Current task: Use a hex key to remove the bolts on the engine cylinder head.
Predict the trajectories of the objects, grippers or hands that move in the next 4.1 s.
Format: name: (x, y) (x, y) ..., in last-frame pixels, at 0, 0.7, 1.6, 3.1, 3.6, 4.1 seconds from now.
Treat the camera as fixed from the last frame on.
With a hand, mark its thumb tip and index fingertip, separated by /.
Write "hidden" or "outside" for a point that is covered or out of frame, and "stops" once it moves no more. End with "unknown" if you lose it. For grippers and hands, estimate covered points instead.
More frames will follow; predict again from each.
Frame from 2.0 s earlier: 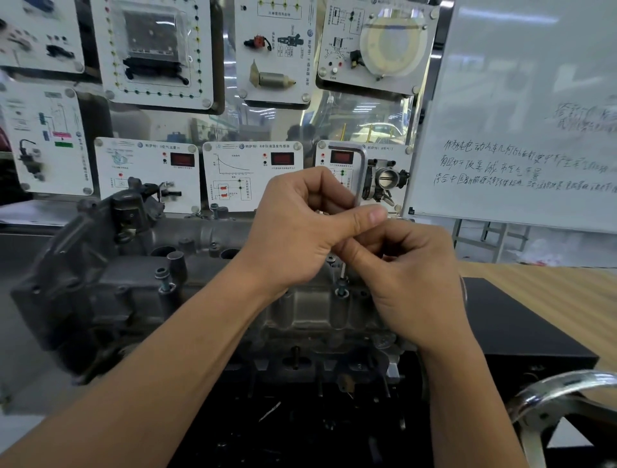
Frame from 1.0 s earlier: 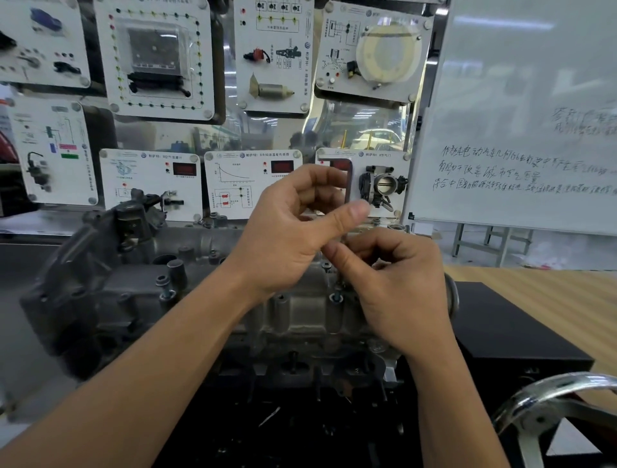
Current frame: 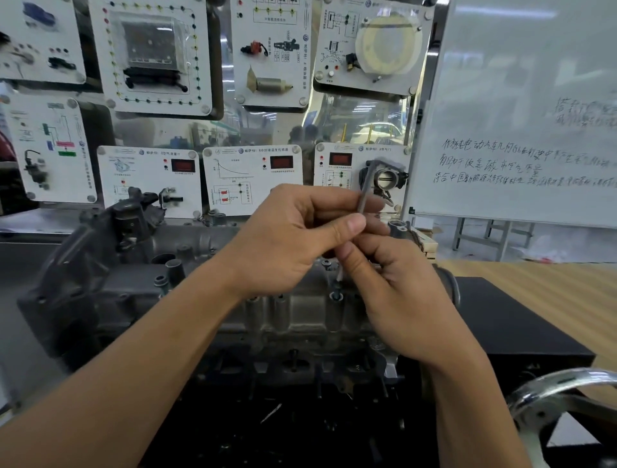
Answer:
L-shaped silver hex key: (360, 210) (352, 207) (440, 184) (443, 217) stops
left hand: (357, 225)/(379, 206) (365, 219)/(385, 205) (354, 283)/(365, 282) (446, 228)/(470, 215) (479, 229)/(428, 222) (466, 227)/(466, 223)
right hand: (338, 241)/(344, 280) (342, 249)/(344, 269) (419, 220)/(400, 236) (422, 255)/(419, 282) (417, 259)/(425, 272) (421, 259)/(415, 276)

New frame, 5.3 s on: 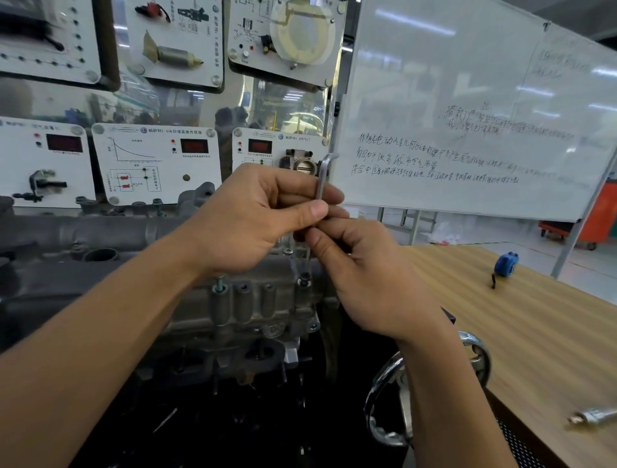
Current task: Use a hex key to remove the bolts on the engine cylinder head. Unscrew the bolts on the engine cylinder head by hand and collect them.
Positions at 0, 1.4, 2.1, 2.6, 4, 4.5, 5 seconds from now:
L-shaped silver hex key: (317, 198) (315, 191) (318, 193) (316, 190) (319, 186) (527, 136) outside
left hand: (324, 211)/(341, 200) (335, 203)/(328, 198) (325, 206)/(326, 200) (325, 201)/(331, 196) (336, 200)/(332, 192) (521, 151)/(517, 169) outside
right hand: (308, 230)/(311, 265) (303, 230)/(301, 258) (304, 236)/(304, 266) (304, 229)/(312, 266) (306, 231)/(311, 252) (480, 190)/(469, 229) outside

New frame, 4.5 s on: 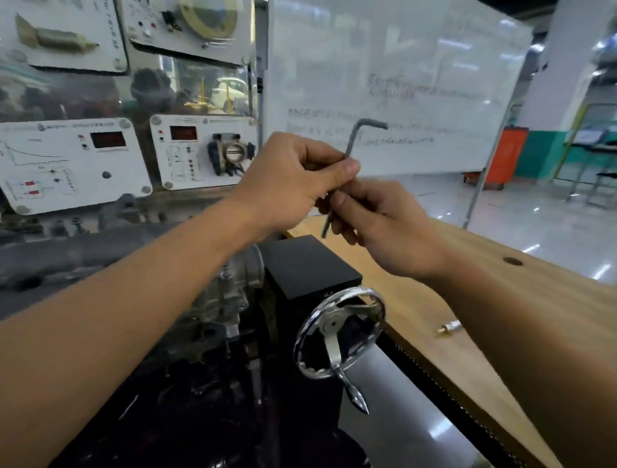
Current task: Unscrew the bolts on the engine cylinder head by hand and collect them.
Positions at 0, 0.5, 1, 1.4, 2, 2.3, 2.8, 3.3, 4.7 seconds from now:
L-shaped silver hex key: (348, 157) (609, 376) (553, 410) hidden hidden hidden hidden hidden hidden
bunch of long steel bolts: hidden hidden hidden hidden (218, 275) (167, 303) (128, 381) (32, 421) outside
left hand: (352, 164)/(355, 174) outside/(615, 413) (521, 358)/(518, 347) (290, 260)/(298, 252) (189, 277)/(214, 286) (164, 274)/(224, 281) (86, 335)/(162, 319) (34, 356)/(77, 343) outside
right hand: (332, 192)/(330, 220) (592, 400)/(575, 412) (518, 350)/(542, 380) (290, 260)/(304, 273) (215, 256)/(213, 261) (145, 258)/(168, 267) (121, 286)/(140, 288) outside/(40, 318) outside

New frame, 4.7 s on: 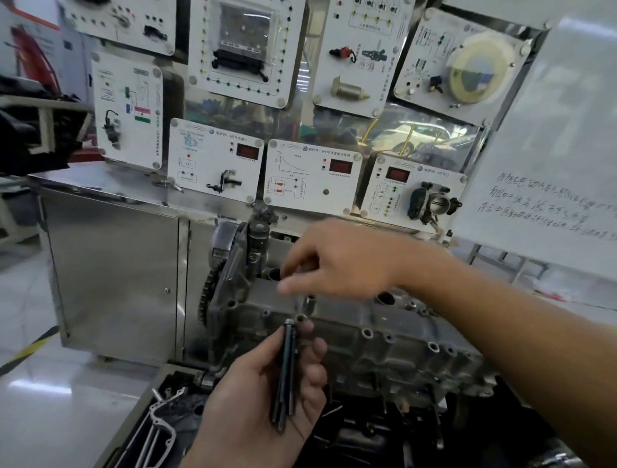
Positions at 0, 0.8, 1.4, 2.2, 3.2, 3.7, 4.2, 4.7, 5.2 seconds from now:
bunch of long steel bolts: (285, 374) (281, 358) (354, 344) (395, 306) (443, 301) (446, 302) (421, 291) (370, 284) (351, 274)
left hand: (290, 324)/(324, 324) (287, 310)/(320, 312) (350, 299)/(392, 301) (394, 274)/(418, 271) (442, 272)/(472, 270) (443, 272)/(472, 266) (419, 269)/(441, 260) (368, 260)/(387, 247) (342, 259)/(371, 248)
right hand: (278, 283)/(295, 289) (268, 301)/(290, 310) (350, 240)/(364, 252) (411, 235)/(420, 241) (446, 234)/(451, 237) (470, 238)/(485, 258) (467, 280)/(473, 286) (459, 258)/(459, 267) (370, 234)/(373, 240)

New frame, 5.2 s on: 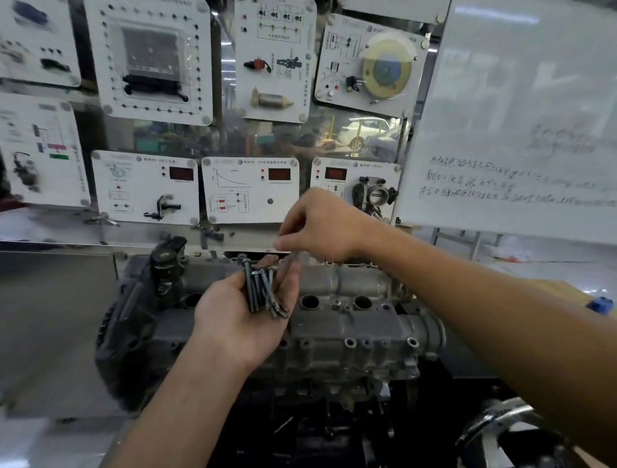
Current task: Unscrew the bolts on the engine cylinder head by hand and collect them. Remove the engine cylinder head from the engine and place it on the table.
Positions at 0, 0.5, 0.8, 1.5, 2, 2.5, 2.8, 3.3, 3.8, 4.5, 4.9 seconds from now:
bunch of long steel bolts: (262, 288) (260, 291) (260, 293) (230, 282) (305, 277) outside outside outside hidden hidden hidden
grey metal engine cylinder head: (294, 318) (294, 318) (294, 318) (294, 318) (294, 318) (294, 318) (294, 318) (294, 318) (294, 318) (281, 317) (283, 318)
left hand: (251, 274)/(279, 257) (249, 269)/(275, 257) (250, 270)/(277, 259) (223, 260)/(242, 249) (303, 249)/(320, 232) outside outside outside (510, 289)/(526, 307) (169, 289)/(136, 293) (162, 289)/(130, 298)
right hand: (272, 245)/(277, 249) (336, 291)/(339, 288) (297, 244)/(295, 242) (278, 302)/(293, 294) (284, 246)/(289, 247) outside outside outside (498, 260)/(489, 271) (382, 263)/(401, 277) (379, 264)/(402, 280)

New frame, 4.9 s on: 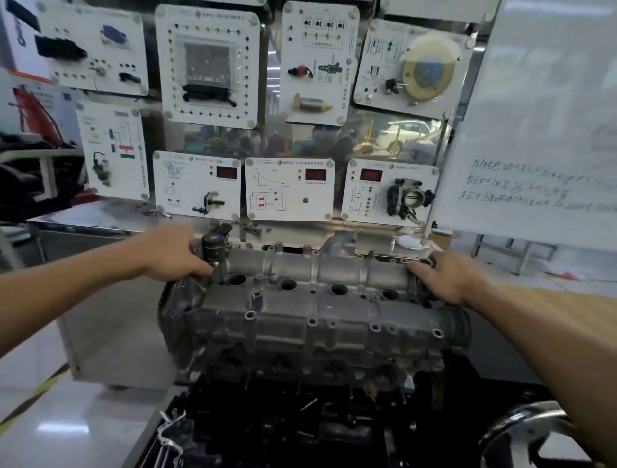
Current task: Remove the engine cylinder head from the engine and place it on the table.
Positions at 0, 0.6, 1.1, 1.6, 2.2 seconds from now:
grey metal engine cylinder head: (313, 301) (316, 297) (464, 237) outside outside
left hand: (211, 267)/(185, 271) (207, 264)/(190, 267) (347, 193)/(326, 195) (550, 263)/(529, 259) (545, 305)/(535, 298)
right hand: (408, 259)/(431, 277) (411, 256)/(436, 276) (580, 216)/outside outside outside

